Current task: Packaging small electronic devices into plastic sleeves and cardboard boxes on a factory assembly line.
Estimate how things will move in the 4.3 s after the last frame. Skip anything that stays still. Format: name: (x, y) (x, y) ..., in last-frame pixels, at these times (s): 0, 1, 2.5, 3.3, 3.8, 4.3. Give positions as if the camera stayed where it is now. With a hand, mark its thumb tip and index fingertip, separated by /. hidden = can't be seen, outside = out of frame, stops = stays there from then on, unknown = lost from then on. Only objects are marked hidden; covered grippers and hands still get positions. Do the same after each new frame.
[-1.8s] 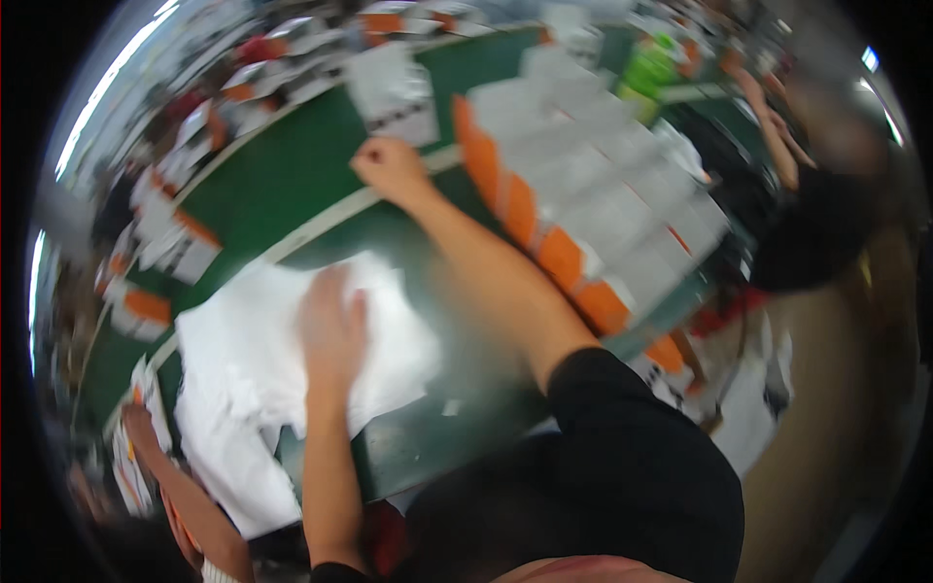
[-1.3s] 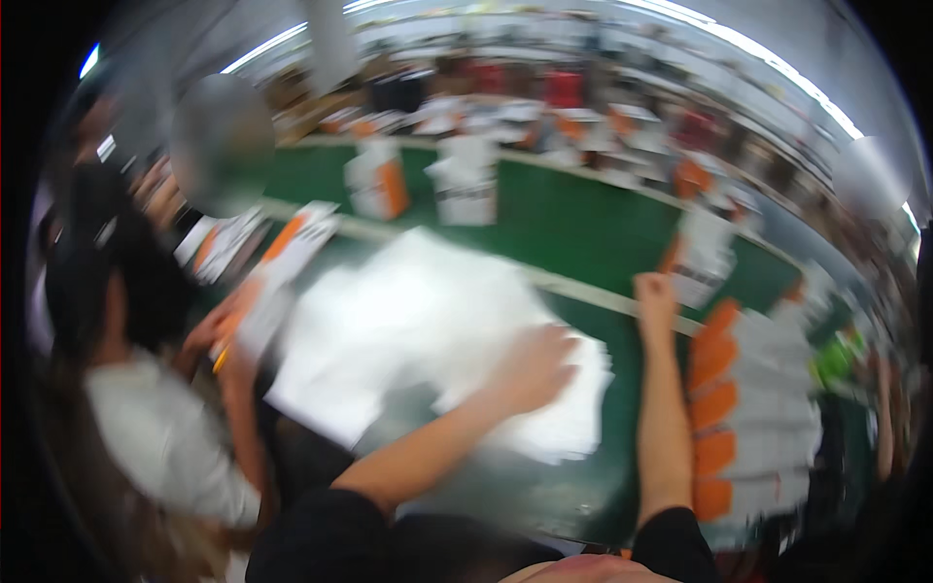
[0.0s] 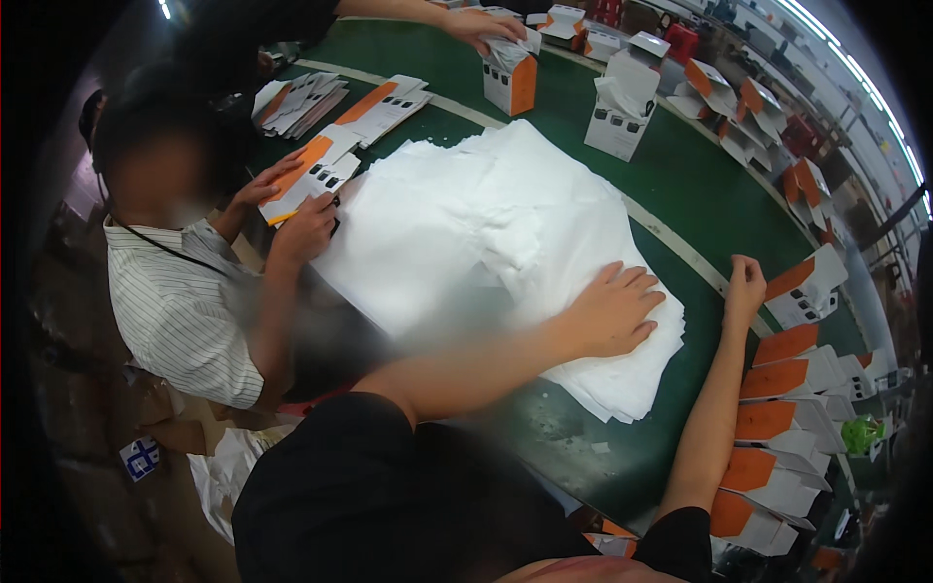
white and orange cardboard box: (510, 80) (563, 99) (673, 142) (672, 168) (674, 147) (627, 125)
left hand: (651, 327)/(661, 298) (590, 52)/(592, 23) (698, 142)/(672, 97) (668, 315)/(670, 264) (678, 148)/(659, 86) (690, 118)/(668, 70)

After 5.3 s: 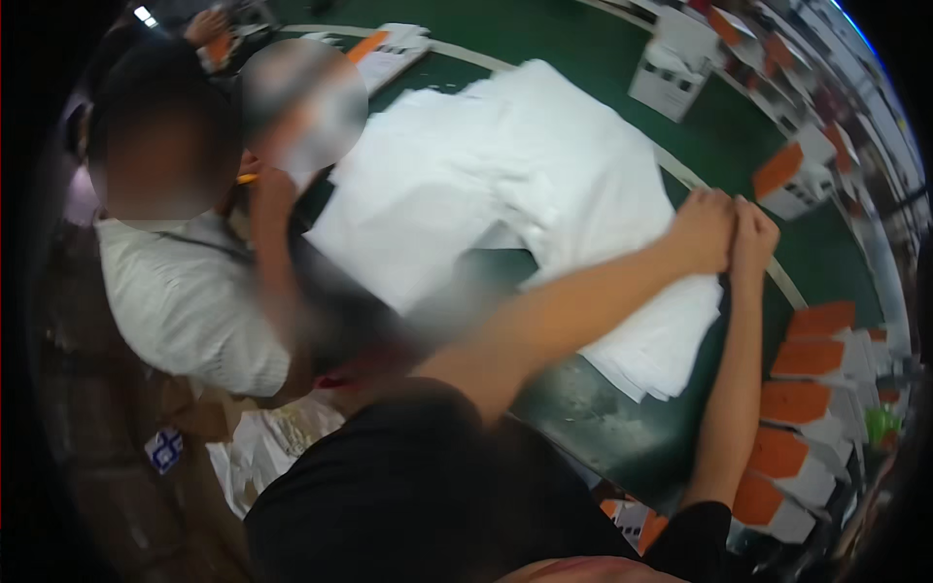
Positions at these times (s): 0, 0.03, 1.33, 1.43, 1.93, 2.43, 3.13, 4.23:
bunch of white plastic sleeves: (401, 211) (401, 211) (377, 206) (383, 194) (578, 142) (676, 312) (659, 330) (659, 330)
left hand: (737, 247)/(738, 215) (734, 245)/(737, 210) (447, 235)/(427, 180) (429, 225)/(424, 179) (552, 151)/(546, 130) (722, 248)/(688, 209) (563, 270)/(565, 191) (613, 283)/(647, 257)
right hand: (745, 195)/(738, 212) (743, 195)/(737, 214) (753, 183)/(746, 201) (750, 181)/(740, 192) (742, 180)/(732, 184) (742, 181)/(729, 187) (748, 181)/(736, 186) (739, 180)/(729, 190)

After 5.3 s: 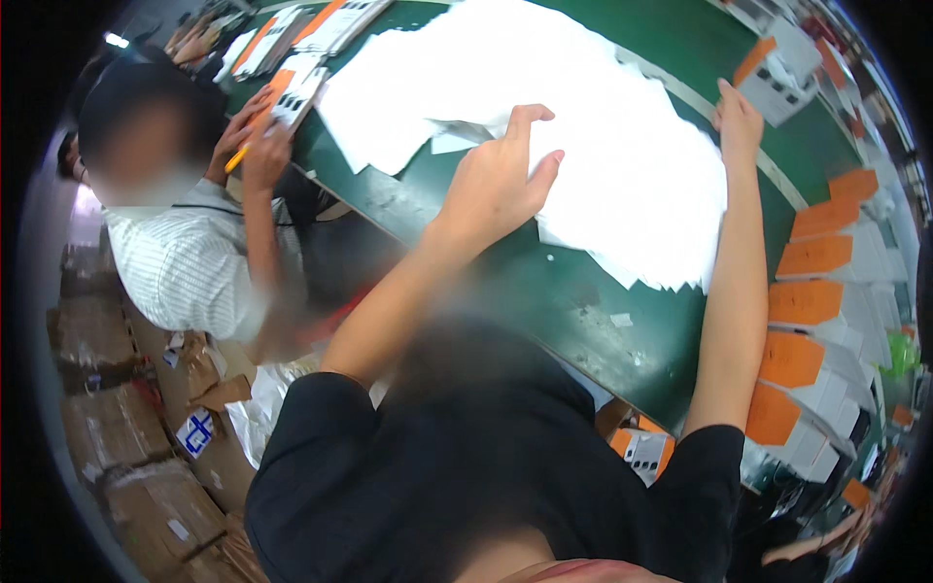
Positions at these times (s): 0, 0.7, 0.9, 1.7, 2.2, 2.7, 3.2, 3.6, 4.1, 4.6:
bunch of white plastic sleeves: (382, 102) (379, 106) (394, 94) (401, 81) (399, 72) (324, 13) (572, 8) (642, 177) (646, 218) (668, 207)
left hand: (547, 159)/(535, 124) (362, 105)/(355, 126) (370, 96)/(367, 116) (380, 61)/(383, 74) (352, 65)/(368, 63) outside outside (616, 130)/(622, 122) (573, 230)/(559, 226) (640, 260)/(687, 208)
right hand: (719, 80)/(712, 99) (700, 81)/(700, 96) (707, 86)/(702, 97) (705, 86)/(698, 94) (705, 82)/(697, 90) (702, 84)/(695, 92) (727, 80)/(715, 82) (754, 85)/(741, 82) (754, 83)/(740, 83) (755, 195)/(755, 206)

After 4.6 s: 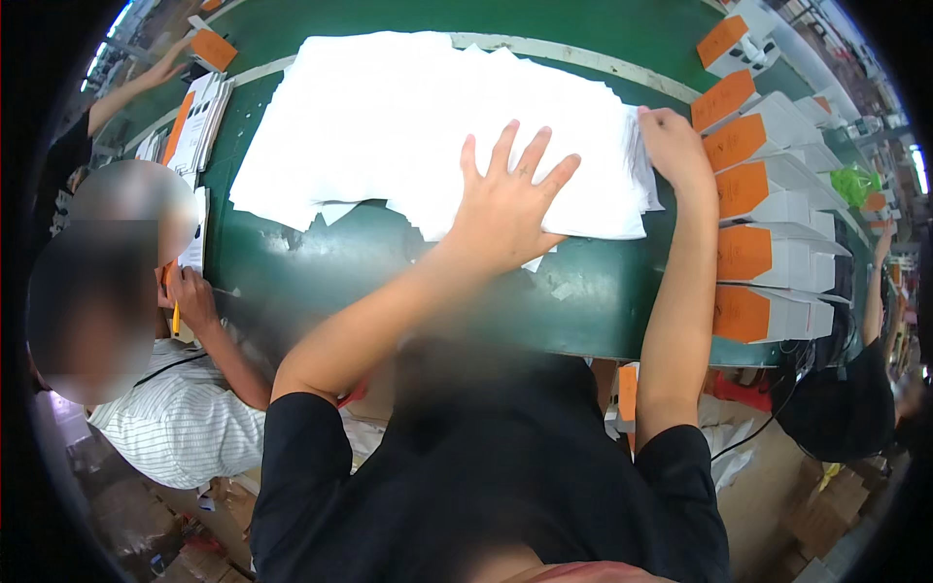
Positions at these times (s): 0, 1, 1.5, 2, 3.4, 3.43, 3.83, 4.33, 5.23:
bunch of white plastic sleeves: (561, 160) (534, 168) (534, 168) (534, 168) (525, 132) (527, 131) (527, 137) (533, 132) (528, 139)
left hand: (556, 224)/(577, 157) (540, 125)/(522, 81) (538, 99)/(521, 64) (531, 91)/(508, 55) (578, 230)/(591, 171) (580, 239)/(594, 177) (566, 209)/(572, 144) (546, 205)/(549, 140) (530, 249)/(560, 181)
right hand: (642, 108)/(647, 116) (558, 91)/(568, 62) (554, 77)/(552, 55) (571, 59)/(573, 38) (565, 99)/(592, 121) (568, 111)/(597, 135) (493, 31)/(493, 19) (518, 24)/(512, 17) (633, 52)/(608, 45)

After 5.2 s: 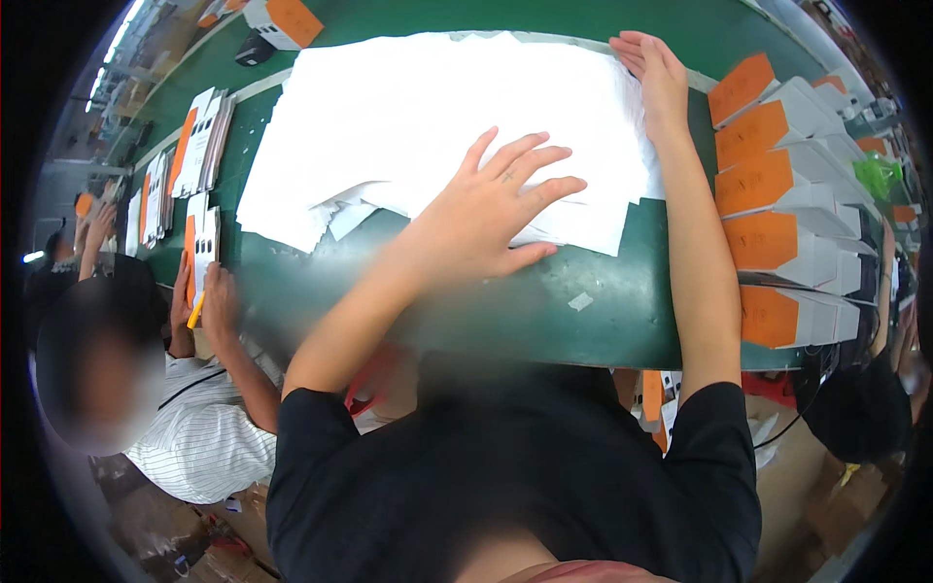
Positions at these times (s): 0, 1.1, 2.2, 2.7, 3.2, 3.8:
small black electronic device: (254, 50) (254, 50) (299, 26) outside (649, 21) (641, 23)
left hand: (551, 257)/(580, 186) (591, 121)/(570, 72) (318, 32)/(290, 44) (469, 37)/outside (590, 128)/(558, 116) (571, 132)/(546, 131)
right hand: (649, 43)/(622, 36) (652, 26)/(631, 27) (656, 32)/(636, 34) outside (663, 23)/(657, 22) (655, 25)/(656, 23)

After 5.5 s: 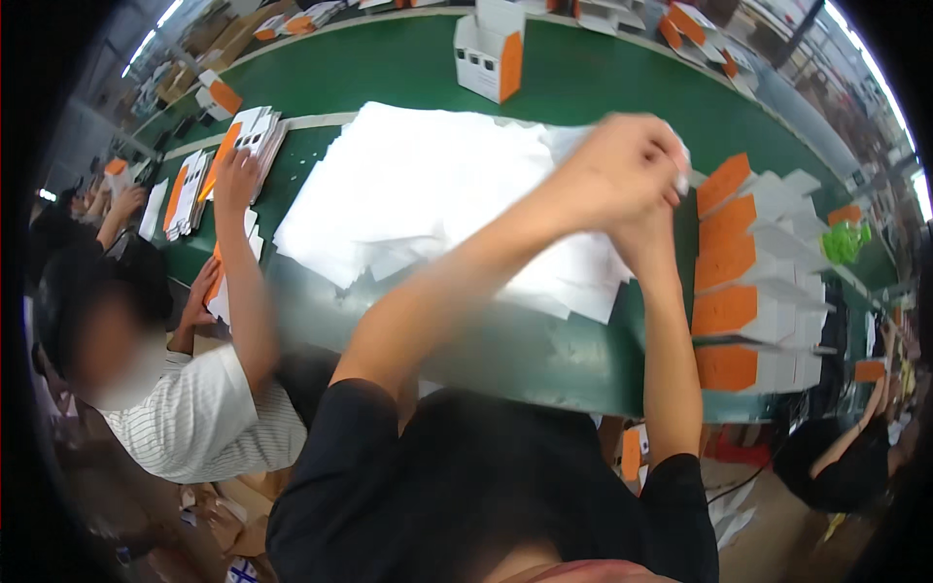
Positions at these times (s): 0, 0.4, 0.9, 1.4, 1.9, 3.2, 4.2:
white plastic sleeve: (676, 160) outside (507, 45) (555, 31) (555, 31) hidden hidden
white and orange cardboard box: (490, 58) (498, 59) (511, 64) (554, 49) stops
left hand: (684, 168)/(683, 170) (477, 28)/(460, 25) (483, 40)/(483, 46) (632, 165)/(623, 138) (618, 228)/(614, 189) (608, 203)/(592, 159) (611, 204)/(594, 160)
right hand: (591, 196)/(613, 153) (544, 1)/outside (540, 59)/(540, 38) (652, 128)/(652, 124) (640, 123)/(640, 120) (652, 110)/(643, 126) (654, 109)/(647, 128)

